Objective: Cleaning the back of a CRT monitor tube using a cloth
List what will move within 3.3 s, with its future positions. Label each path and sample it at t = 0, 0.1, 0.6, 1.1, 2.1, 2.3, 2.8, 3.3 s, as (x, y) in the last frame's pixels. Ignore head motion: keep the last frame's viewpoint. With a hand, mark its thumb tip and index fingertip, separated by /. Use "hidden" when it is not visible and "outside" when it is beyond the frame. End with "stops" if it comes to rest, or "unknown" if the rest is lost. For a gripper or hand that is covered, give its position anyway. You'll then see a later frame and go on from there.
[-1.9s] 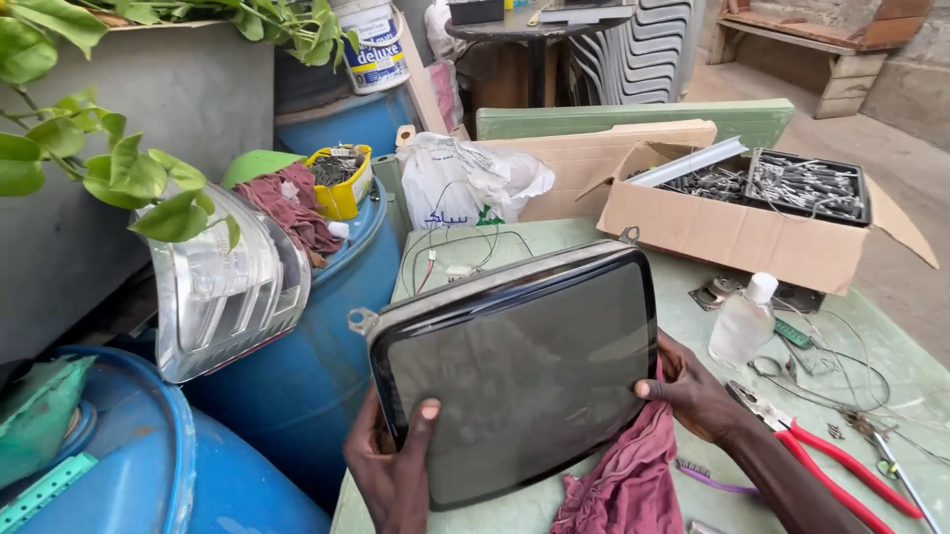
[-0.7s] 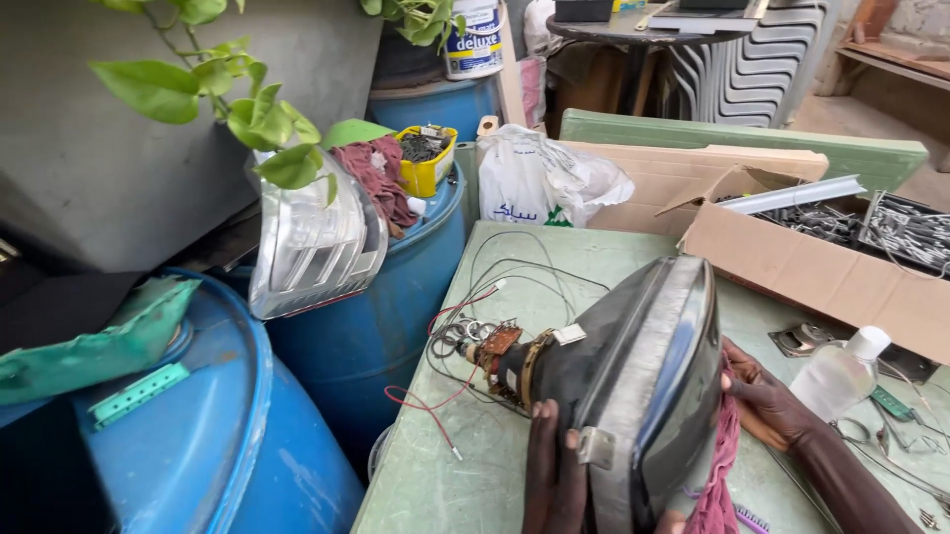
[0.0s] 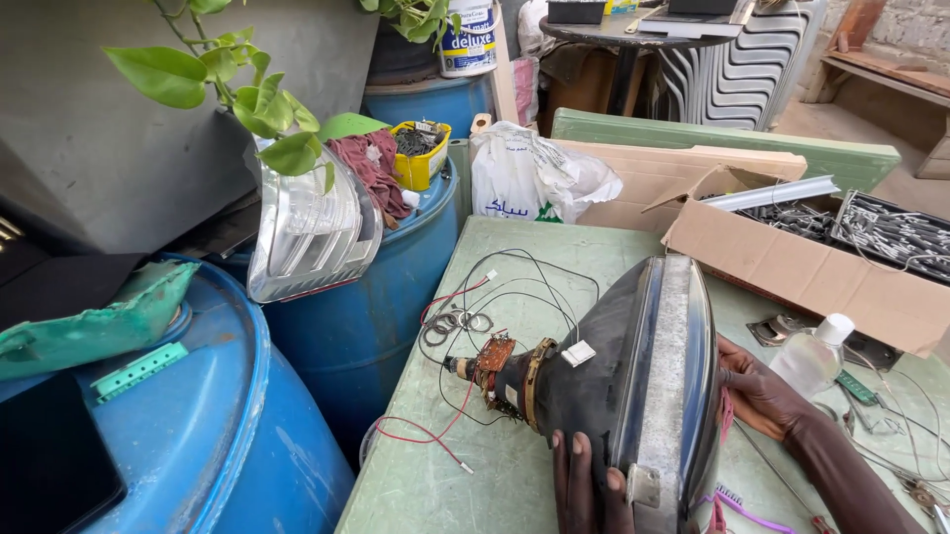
CRT monitor tube: (626, 386) (625, 387) (620, 389) (634, 405) (633, 384) (625, 387) (625, 387) (613, 376)
maroon cloth: (723, 445) (722, 433) (732, 408) (733, 453) (734, 388) (761, 384) (743, 467) (743, 467)
coiled black and red wires with white connector: (457, 320) (457, 320) (457, 320) (464, 324) (483, 315) (483, 317) stops
left hand: (629, 486)/(613, 468) (628, 499)/(604, 469) (608, 533)/(606, 477) (433, 331)/(447, 327) (452, 299)/(464, 303) (456, 317)/(455, 308) (459, 323)/(455, 302) (466, 330)/(455, 294)
right hand: (709, 379)/(683, 332) (706, 379)/(682, 332) (715, 372)/(696, 336) (715, 374)/(710, 345) (725, 380)/(714, 351) (763, 350)/(756, 316) (778, 461)/(742, 439) (582, 499)/(565, 445)

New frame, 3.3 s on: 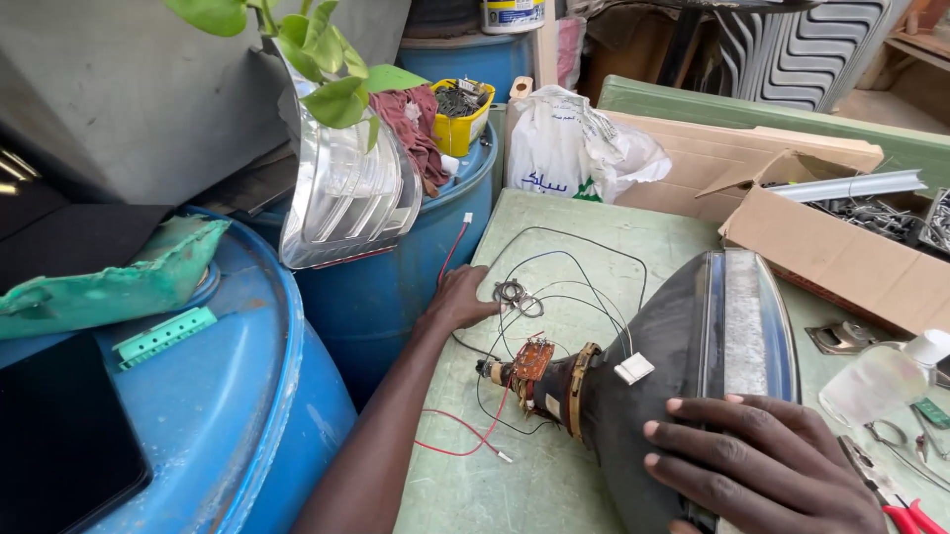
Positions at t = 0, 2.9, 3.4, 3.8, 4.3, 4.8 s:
CRT monitor tube: (690, 378) (761, 403) (736, 401) (711, 384) (705, 427) (696, 429)
coiled black and red wires with white connector: (514, 295) (530, 238) (531, 254) stops
left hand: (502, 306)/(491, 266) (548, 286)/(545, 238) (509, 270)/(523, 260) (642, 430)/(657, 358) outside/(729, 425) outside/(720, 419)
right hand: (669, 522)/(648, 457) (836, 528)/(782, 472) outside/(711, 501) outside/(667, 497) outside/(893, 502) outside

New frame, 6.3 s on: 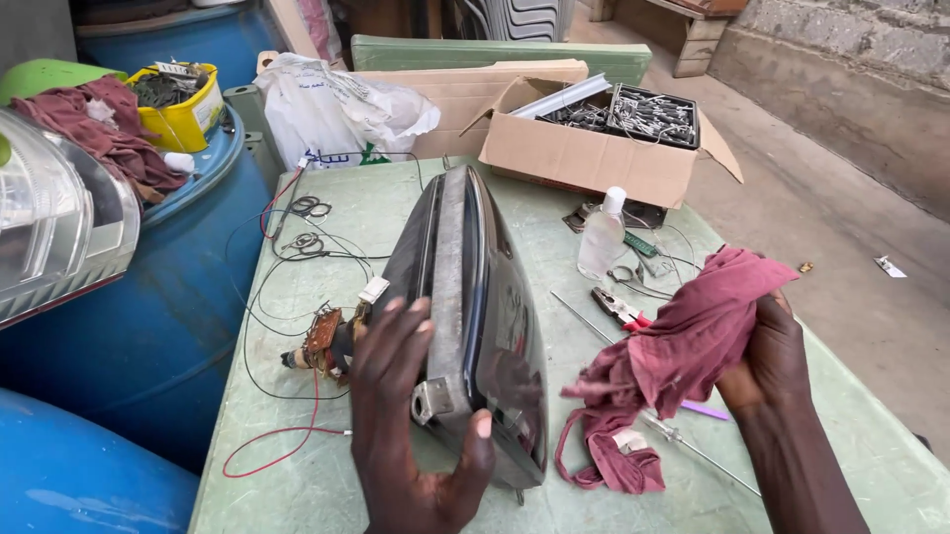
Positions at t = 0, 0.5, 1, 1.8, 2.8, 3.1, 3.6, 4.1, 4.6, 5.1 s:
maroon cloth: (675, 353) (675, 366) (679, 397) (764, 467) (653, 461) (610, 461) (530, 391) (529, 368) (522, 373) (518, 335)
left hand: (483, 419)/(432, 335) (655, 400)/(635, 340) (608, 347)/(624, 355) (727, 418)/(715, 351) (639, 479)/(643, 444) (419, 426)/(396, 365) (429, 413)/(436, 358) (426, 419)/(439, 359) (425, 423)/(439, 361) (424, 410)/(436, 357)
right hand: (729, 273)/(734, 262) (695, 301)/(676, 275) (709, 460)/(696, 390) (768, 448)/(756, 462) (685, 427)/(681, 398) (629, 408)/(616, 374) (470, 252)/(459, 248) (435, 213)/(444, 226) (430, 231)/(452, 238) (463, 206)/(467, 215)

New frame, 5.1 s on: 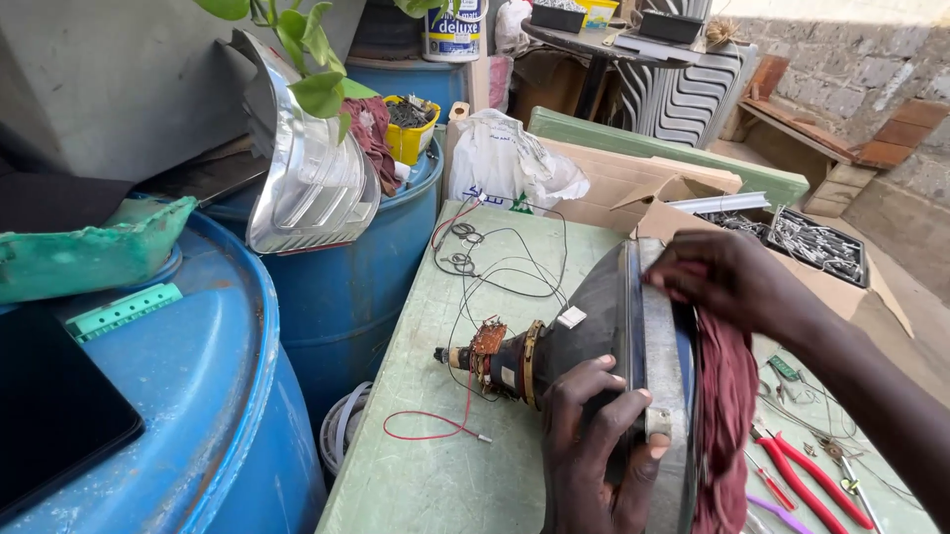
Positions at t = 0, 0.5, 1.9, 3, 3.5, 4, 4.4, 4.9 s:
maroon cloth: (723, 408) (718, 399) (743, 476) (730, 509) (732, 504) (742, 497) (749, 507) (728, 522)
left hand: (659, 439)/(654, 400) (664, 443)/(656, 402) (662, 441)/(655, 401) (651, 447)/(639, 403) (630, 460)/(643, 405) (638, 455)/(639, 402) stops
right hand: (655, 278)/(653, 287) (640, 251)/(638, 257) (696, 428)/(691, 419) (661, 527)/(675, 519) (668, 516)/(683, 516) (710, 515)/(707, 471) (691, 506)/(707, 472) outside

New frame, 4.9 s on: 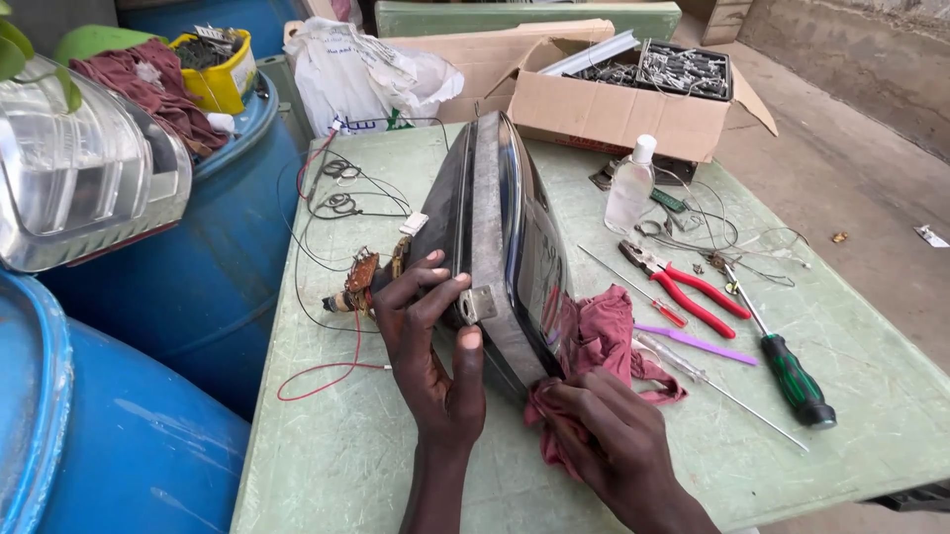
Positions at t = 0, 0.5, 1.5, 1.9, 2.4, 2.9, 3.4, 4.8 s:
CRT monitor tube: (481, 249) (479, 254) (469, 262) (473, 260) (455, 275) (444, 275) (455, 274) (492, 261)
maroon cloth: (597, 356) (598, 365) (602, 373) (604, 369) (598, 368) (592, 369) (590, 371) (628, 340)
left hand: (462, 331)/(467, 281) (462, 331)/(466, 281) (464, 331)/(466, 282) (452, 330)/(466, 282) (447, 333)/(465, 282) (425, 349)/(462, 282) (417, 364)/(463, 284) (404, 313)/(421, 333)
right hand: (551, 415)/(549, 399) (579, 410)/(570, 398) (580, 424)/(570, 414) (573, 426)/(570, 423) (537, 427)/(540, 426) (537, 421)/(533, 416) (526, 417)/(521, 407) (530, 418)/(586, 327)

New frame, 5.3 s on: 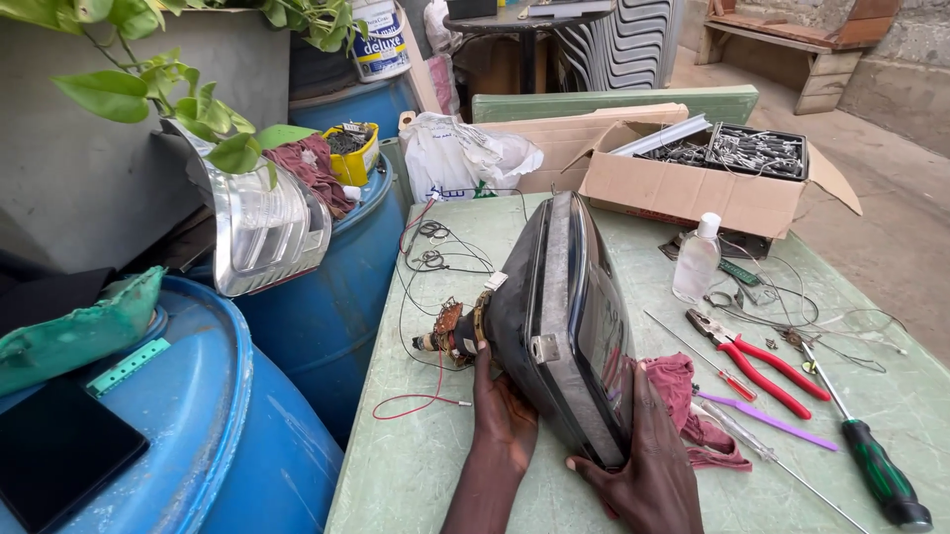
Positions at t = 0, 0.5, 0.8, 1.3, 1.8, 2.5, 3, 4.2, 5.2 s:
CRT monitor tube: (558, 319) (559, 318) (558, 318) (562, 316) (559, 319) (515, 293) (507, 289) (499, 286) (509, 283)
maroon cloth: (680, 400) (680, 400) (680, 400) (680, 400) (680, 400) (680, 400) (640, 361) (625, 357) (626, 360)
left hand: (483, 344)/(524, 342) (475, 342)/(512, 343) (478, 334)/(507, 320) (484, 333)/(513, 316) (486, 337)/(508, 318) (475, 337)/(477, 317) (489, 368)/(490, 356) (564, 331)/(549, 255) (556, 325)/(548, 262)
right hand: (570, 465)/(641, 366) (573, 458)/(643, 358) (572, 460)/(645, 357) (574, 460)/(639, 349) (577, 456)/(635, 353) (572, 401)/(591, 298) (643, 383)/(624, 343) (599, 375)/(601, 373) (607, 383)/(602, 375)

